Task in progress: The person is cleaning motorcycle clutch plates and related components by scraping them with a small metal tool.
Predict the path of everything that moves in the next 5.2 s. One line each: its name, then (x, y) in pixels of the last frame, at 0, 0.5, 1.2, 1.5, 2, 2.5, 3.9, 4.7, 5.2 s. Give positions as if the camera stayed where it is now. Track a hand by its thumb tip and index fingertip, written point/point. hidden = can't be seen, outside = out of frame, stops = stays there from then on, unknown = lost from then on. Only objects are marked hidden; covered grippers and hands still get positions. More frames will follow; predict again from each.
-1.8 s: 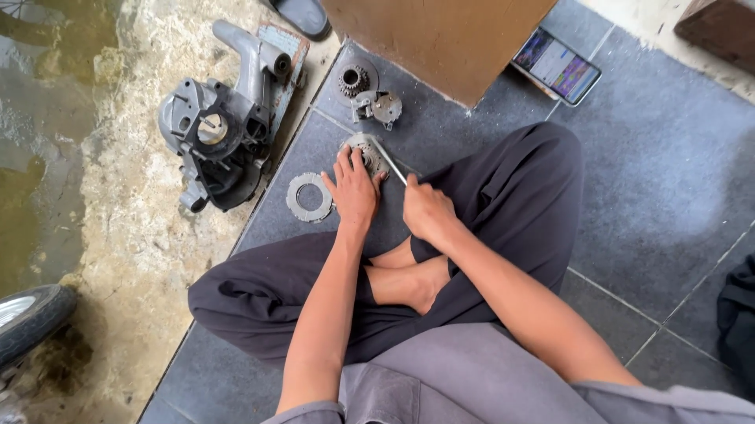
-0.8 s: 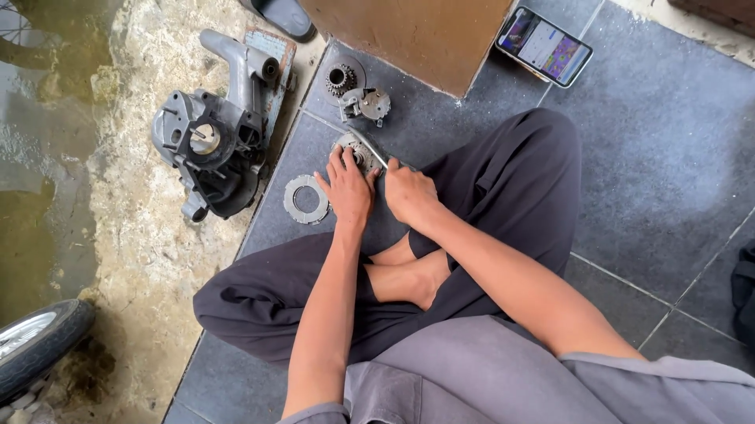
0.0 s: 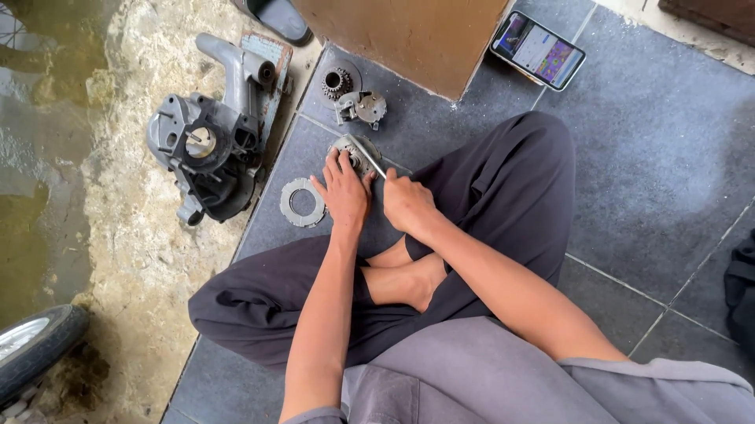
wire brush with red handle: (375, 165) (377, 172) (381, 172) (375, 159) (381, 168) (378, 176) (400, 189) (407, 188) (371, 174)
round clutch plate with gear hub: (353, 159) (353, 158) (356, 158) (357, 159) (354, 156) (357, 162) (358, 157) (363, 175) (360, 177)
left hand: (373, 174)/(347, 155) (371, 174)/(345, 152) (375, 177)/(348, 154) (378, 176)/(350, 154) (376, 173)/(343, 147) (381, 183)/(340, 148) (383, 179)/(346, 148) (377, 180)/(351, 167) (383, 186)/(341, 165)
right hand: (398, 197)/(396, 173) (399, 206)/(398, 181) (402, 203)/(402, 182) (396, 189)/(396, 167) (403, 200)/(405, 176) (394, 206)/(403, 194) (408, 218)/(416, 211) (412, 216)/(418, 195) (392, 203)/(385, 177)

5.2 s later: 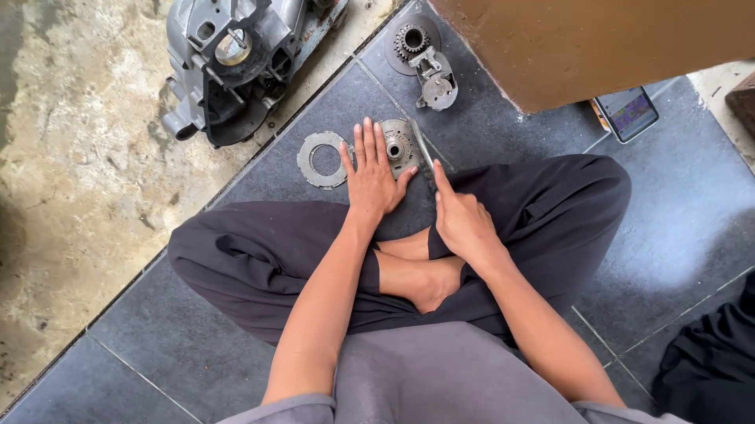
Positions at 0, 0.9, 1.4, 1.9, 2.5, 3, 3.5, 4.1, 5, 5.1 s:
wire brush with red handle: (427, 157) (411, 138) (404, 132) (401, 127) (419, 150) (423, 157) (422, 156) (413, 136) (413, 138) (420, 156)
right hand: (443, 196)/(438, 164) (431, 187)/(419, 148) (425, 174)/(414, 139) (424, 169)/(413, 135) (441, 187)/(429, 156) (446, 195)/(434, 164) (447, 195)/(436, 162) (433, 180)/(425, 142) (430, 182)/(424, 144) (437, 198)/(432, 162)

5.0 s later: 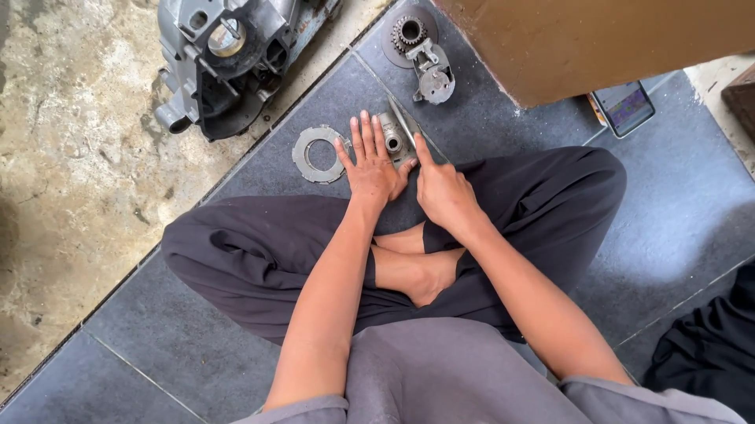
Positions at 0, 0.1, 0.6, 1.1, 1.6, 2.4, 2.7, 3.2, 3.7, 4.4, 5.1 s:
wire brush with red handle: (408, 131) (415, 148) (423, 157) (426, 153) (421, 146) (425, 141) (415, 125) (410, 139) (419, 149) (418, 127) (425, 133)
round clutch plate with gear hub: (392, 143) (393, 142) (393, 138) (394, 137) (389, 137) (390, 137) (390, 135) (390, 134) (389, 134) (394, 135) (386, 127)
left hand: (412, 159)/(374, 119) (412, 161)/(374, 120) (414, 158)/(375, 117) (414, 156)/(375, 116) (412, 154)/(372, 115) (414, 155)/(372, 115) (413, 154)/(373, 114) (411, 153)/(372, 112) (410, 153)/(371, 112) (415, 156)/(375, 115) (408, 145)/(368, 105)
right hand: (425, 174)/(419, 137) (433, 191)/(427, 155) (445, 196)/(434, 163) (445, 188)/(439, 158) (441, 179)/(442, 167) (447, 179)/(448, 156) (435, 160)/(437, 137) (430, 173)/(431, 151) (433, 184)/(438, 174) (433, 166)/(437, 148) (437, 174)/(438, 150)

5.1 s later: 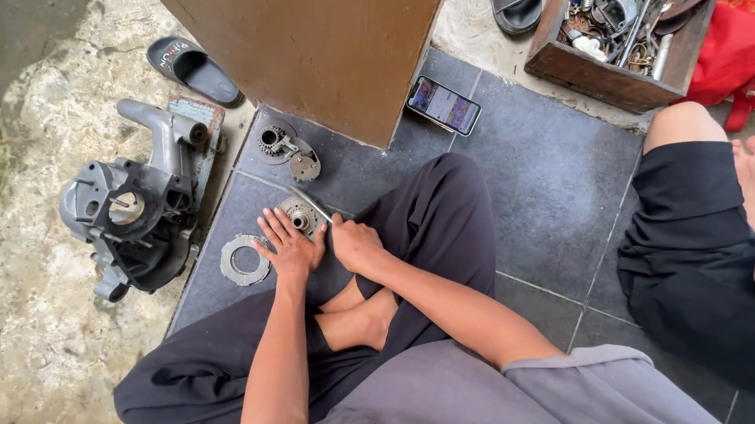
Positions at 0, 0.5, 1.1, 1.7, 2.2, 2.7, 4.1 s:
left hand: (322, 226)/(277, 211) (321, 227)/(276, 212) (321, 228)/(278, 213) (325, 232)/(279, 217) (328, 228)/(282, 214) (329, 231)/(284, 215) (317, 161)/(302, 175)
right hand: (346, 238)/(342, 218) (332, 229)/(332, 217) (333, 231)/(335, 219) (352, 243)/(349, 225) (343, 235)/(339, 217) (347, 242)/(347, 222) (352, 235)/(352, 219)

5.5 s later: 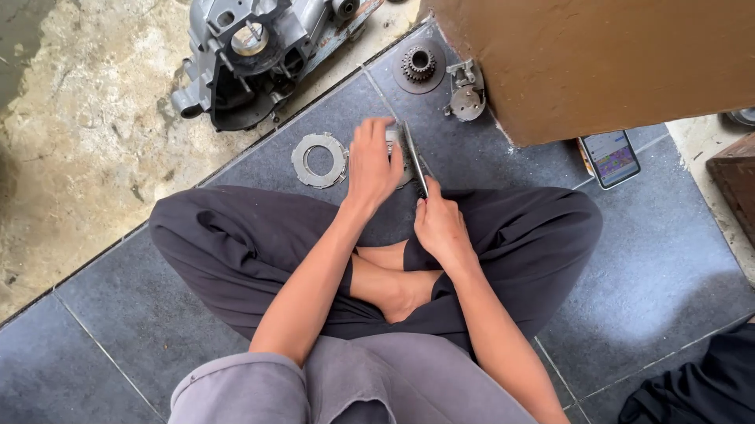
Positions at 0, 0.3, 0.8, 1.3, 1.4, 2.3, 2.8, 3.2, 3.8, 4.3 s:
wire brush with red handle: (418, 168) (414, 159) (416, 154) (414, 148) (414, 155) (443, 160) (450, 154) (443, 157) (413, 151) (418, 140)
round clutch plate with gear hub: (394, 158) (395, 157) (402, 157) (401, 155) (399, 154) (397, 148) (396, 143) (397, 148) (394, 154) (400, 153)
left hand: (395, 146)/(394, 121) (408, 183)/(388, 133) (415, 183)/(387, 131) (413, 181)/(384, 131) (413, 180)/(383, 130) (414, 165)/(396, 131) (410, 157)/(401, 140) (407, 161)/(405, 142) (410, 175)/(381, 138) (415, 172)/(388, 134)
right hand: (424, 204)/(427, 183) (417, 192)/(423, 175) (422, 191)/(430, 182) (417, 184)/(424, 177) (420, 196)/(426, 187) (433, 190)/(442, 171) (445, 186)/(451, 162) (445, 207)/(446, 171) (423, 200)/(422, 163) (428, 187)/(428, 152)

